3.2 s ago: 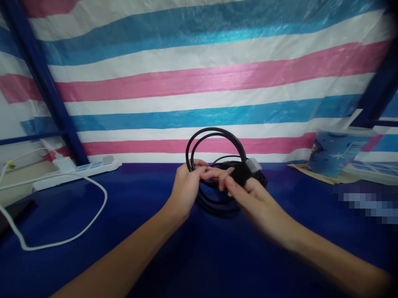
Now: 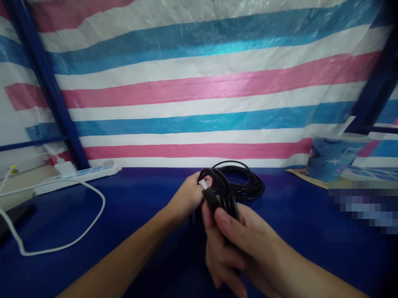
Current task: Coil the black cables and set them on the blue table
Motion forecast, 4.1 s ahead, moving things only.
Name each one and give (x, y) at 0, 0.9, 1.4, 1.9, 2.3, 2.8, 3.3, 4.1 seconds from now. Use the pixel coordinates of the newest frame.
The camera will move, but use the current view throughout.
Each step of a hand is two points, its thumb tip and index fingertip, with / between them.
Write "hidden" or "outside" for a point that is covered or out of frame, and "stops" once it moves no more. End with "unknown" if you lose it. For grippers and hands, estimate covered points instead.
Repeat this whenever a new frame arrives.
black HDMI cable: (216, 200) (240, 198) (233, 192) (247, 248) (229, 205) (244, 206) (231, 213) (190, 172)
right hand: (213, 206)/(209, 231) (238, 160)/(256, 183) (236, 163)/(247, 177) (225, 215)/(213, 216) (225, 190)/(227, 200) (233, 183)/(234, 191) (224, 194)/(227, 198) (230, 190)/(220, 159)

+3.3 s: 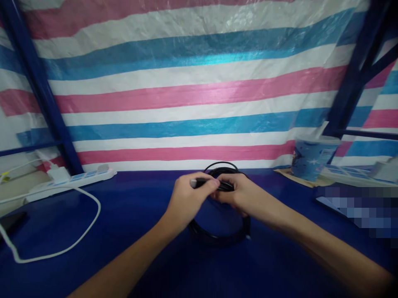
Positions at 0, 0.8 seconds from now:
black HDMI cable: (219, 210) (183, 174)
left hand: (217, 180)/(217, 183) (176, 177)/(180, 165)
right hand: (213, 194)/(216, 197) (218, 190)/(209, 162)

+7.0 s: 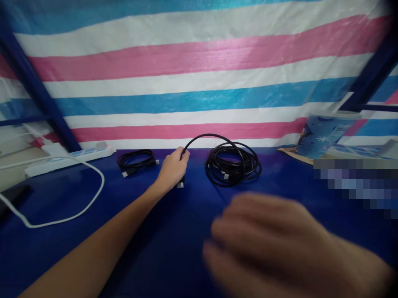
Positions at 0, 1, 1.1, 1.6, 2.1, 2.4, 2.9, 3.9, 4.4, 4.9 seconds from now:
black HDMI cable: (221, 159) (224, 156) (223, 155) (225, 156) (189, 148) (194, 132) (242, 163) (229, 161) (223, 166) (256, 172)
left hand: (188, 152)/(189, 157) (203, 154)/(212, 163) (203, 155)/(211, 162) (231, 184)/(231, 184) (168, 114)/(174, 128) (154, 106)/(165, 126) (219, 145)/(202, 172) unknown

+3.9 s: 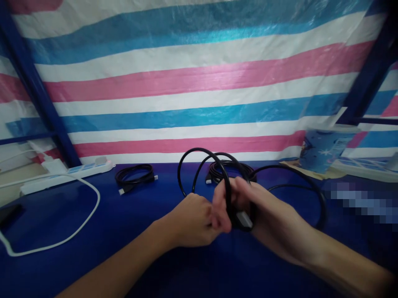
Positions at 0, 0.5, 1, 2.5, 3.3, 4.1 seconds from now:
black HDMI cable: (227, 184) (222, 186) (258, 196) (241, 179) (202, 157) (224, 176)
right hand: (233, 179)/(219, 206) (216, 200)/(218, 204) (229, 278)/(254, 280) (253, 163)/(250, 171) (282, 165)/(228, 168) (232, 167)/(227, 164)

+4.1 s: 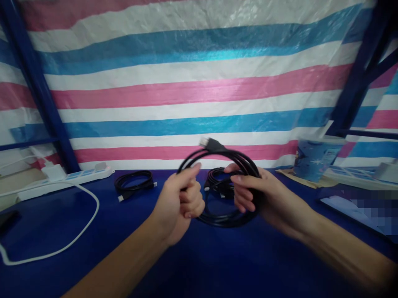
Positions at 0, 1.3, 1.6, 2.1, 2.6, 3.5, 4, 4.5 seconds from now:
black HDMI cable: (221, 185) (232, 210) (219, 198) (221, 206) (225, 197) (141, 169) (141, 175) (138, 169)
left hand: (202, 165)/(182, 191) (233, 208)/(223, 220) (210, 180)/(197, 189) (221, 192)/(207, 210) (230, 215)/(207, 222) (153, 178)/(144, 182) (149, 174)/(148, 167) (148, 173)/(146, 174)
right hand: (228, 176)/(224, 174) (225, 184)/(222, 187) (223, 183)/(218, 183) (224, 184)/(221, 183) (245, 190)/(226, 179) (233, 182)/(221, 165) (231, 184)/(228, 184) (227, 196)/(220, 187)

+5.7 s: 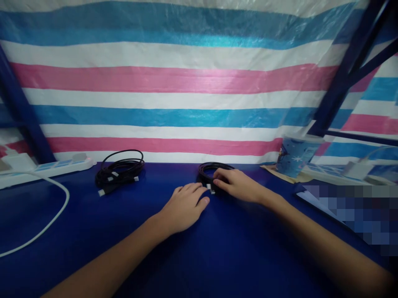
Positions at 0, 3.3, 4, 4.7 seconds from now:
black HDMI cable: (216, 175) (200, 191) (208, 209) (194, 183)
left hand: (208, 198)/(209, 190) (169, 188)/(168, 185) (197, 179)/(205, 160) (190, 168)/(199, 179)
right hand: (215, 179)/(214, 181) (241, 156)/(230, 151) (210, 173)/(205, 164) (189, 214)/(174, 197)

